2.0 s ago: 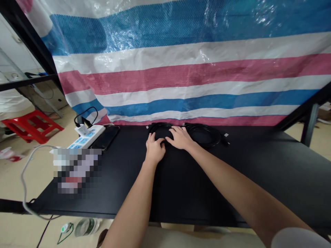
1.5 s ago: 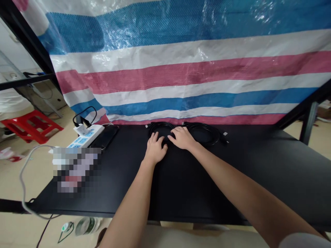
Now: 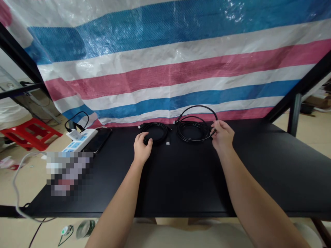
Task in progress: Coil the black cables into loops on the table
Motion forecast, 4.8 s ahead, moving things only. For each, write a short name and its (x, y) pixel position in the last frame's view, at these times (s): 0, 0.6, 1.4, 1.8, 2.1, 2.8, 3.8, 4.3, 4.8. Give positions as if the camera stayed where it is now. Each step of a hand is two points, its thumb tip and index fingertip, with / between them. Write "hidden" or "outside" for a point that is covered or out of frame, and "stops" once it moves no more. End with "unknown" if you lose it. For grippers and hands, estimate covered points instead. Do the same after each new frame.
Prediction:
black cable: (195, 125) (187, 129) (164, 129) (172, 127) (173, 128) (168, 131) (171, 129) (168, 132) (174, 141)
left hand: (150, 139)/(150, 133) (162, 139)/(161, 138) (132, 128)/(135, 139) (112, 134)/(117, 137) (112, 133)/(117, 136) (120, 128)/(125, 134) (141, 135)/(143, 138) (145, 132)/(144, 142) (170, 148)/(168, 148)
right hand: (211, 120)/(213, 123) (217, 116)/(207, 123) (208, 132)/(210, 132) (248, 120)/(237, 126) (231, 115)/(228, 122) (190, 129)/(198, 128) (200, 119)/(197, 128) (175, 134)/(187, 140) (184, 137)/(194, 145)

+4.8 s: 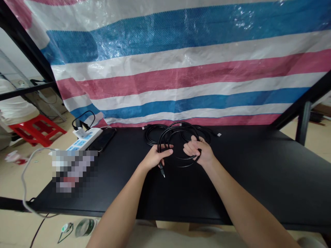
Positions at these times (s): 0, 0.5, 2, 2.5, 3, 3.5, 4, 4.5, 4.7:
black cable: (179, 143) (172, 147) (171, 152) (172, 150) (170, 148) (174, 148) (170, 143) (163, 139) (159, 134)
left hand: (175, 150)/(172, 150) (165, 145)/(163, 143) (163, 142)/(158, 142) (168, 143)/(158, 149) (166, 144)/(160, 151) (170, 148)/(164, 144) (165, 139)/(156, 143) (157, 138)/(152, 134) (152, 137)/(145, 130)
right hand: (190, 140)/(199, 148) (176, 142)/(184, 146) (178, 136)/(181, 146) (178, 140)/(185, 148) (177, 144)/(184, 149) (183, 138)/(183, 134) (177, 143)/(178, 143) (173, 140)/(175, 143) (168, 130)/(169, 135)

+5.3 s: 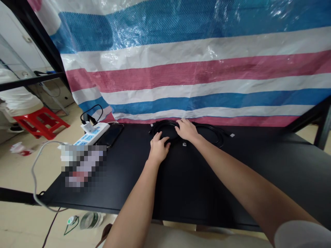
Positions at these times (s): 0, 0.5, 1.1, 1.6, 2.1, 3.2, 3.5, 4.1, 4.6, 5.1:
black cable: (209, 136) (209, 136) (206, 134) (207, 135) (218, 134) (216, 140) (203, 141) (189, 155) (189, 156) (197, 136)
left hand: (169, 145)/(170, 139) (167, 141)/(170, 137) (156, 137)/(156, 132) (157, 137)/(158, 134) (160, 136)/(159, 133) (173, 131)/(167, 145) (159, 127)/(160, 144) (156, 127)/(159, 146) (132, 126)/(147, 142) (123, 123)/(137, 141)
right hand: (175, 127)/(174, 123) (177, 134)/(175, 128) (215, 134)/(213, 134) (217, 140)/(220, 140) (241, 124)/(241, 126) (261, 122)/(249, 123) (240, 128)/(241, 124) (218, 135)/(214, 131) (211, 137)/(213, 137) (259, 126)/(260, 129)

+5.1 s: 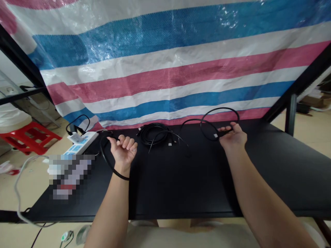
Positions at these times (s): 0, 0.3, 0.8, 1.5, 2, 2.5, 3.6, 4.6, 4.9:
black cable: (154, 134) (154, 134) (154, 134) (154, 134) (154, 134) (154, 134) hidden (150, 137) (166, 136)
black cable: (178, 136) (182, 137) (182, 139) (180, 149) (185, 154) (174, 144) (153, 131) (153, 135) (169, 134)
black cable: (154, 136) (154, 136) (154, 136) (154, 136) (154, 136) (154, 136) hidden (150, 138) (166, 137)
left hand: (104, 132)/(119, 147) (139, 132)/(141, 146) (159, 144)/(155, 152) (167, 148)/(158, 157) (166, 142)/(159, 154) (163, 138)/(158, 142) (146, 137)/(138, 131) (140, 142)/(138, 138) (140, 142)/(139, 139)
right hand: (232, 121)/(232, 123) (214, 123)/(219, 126) (206, 123)/(214, 132) (192, 140)/(196, 138) (189, 130)/(195, 142) (182, 139)/(191, 142) (163, 127)/(165, 132) (156, 140)/(161, 141) (175, 139)/(178, 141)

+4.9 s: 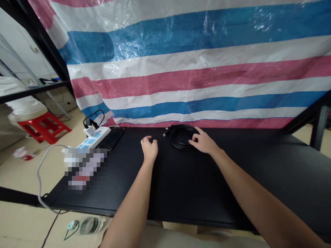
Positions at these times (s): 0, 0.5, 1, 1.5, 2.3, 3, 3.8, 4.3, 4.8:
black cable: (183, 137) (208, 136) (214, 136) stops
black cable: (183, 136) (202, 136) (205, 136) (210, 130) (197, 131) (182, 131) (179, 133) (180, 135) (183, 130)
black cable: (183, 138) (208, 138) (214, 137) stops
left hand: (153, 141)/(152, 137) (156, 141)/(155, 138) (156, 141)/(156, 138) (161, 141)/(159, 137) (170, 136)/(169, 142) (143, 136)/(147, 140) (133, 138)/(139, 141) (134, 134)/(140, 139) (131, 132)/(137, 139)
right hand: (188, 141)/(192, 143) (211, 140)/(209, 139) (218, 135)/(218, 137) (232, 123)/(232, 127) (231, 124)/(220, 128) (217, 134)/(218, 136) (228, 122)/(224, 127) (216, 132)/(220, 131) (205, 131)/(215, 129)

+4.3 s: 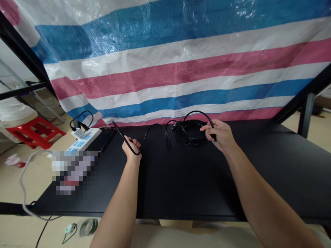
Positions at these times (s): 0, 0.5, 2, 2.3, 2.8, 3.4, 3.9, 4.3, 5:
black cable: (168, 132) (171, 127) (174, 135) (178, 134) (175, 140) (174, 143) (164, 146) (164, 147) (159, 149)
left hand: (123, 135)/(129, 139) (118, 133)/(126, 139) (154, 136)/(154, 147) (153, 133)/(151, 142) (155, 129)/(161, 135) (161, 136)/(166, 135) (156, 135)/(154, 142) (155, 140)/(156, 137) (146, 143)/(148, 140)
right hand: (203, 127)/(208, 126) (193, 127)/(204, 124) (176, 136)/(185, 138) (184, 130)/(193, 136) (184, 134)/(190, 138) (180, 132)/(189, 139) (172, 138)/(176, 147) (172, 139)/(175, 144) (161, 156)/(162, 142)

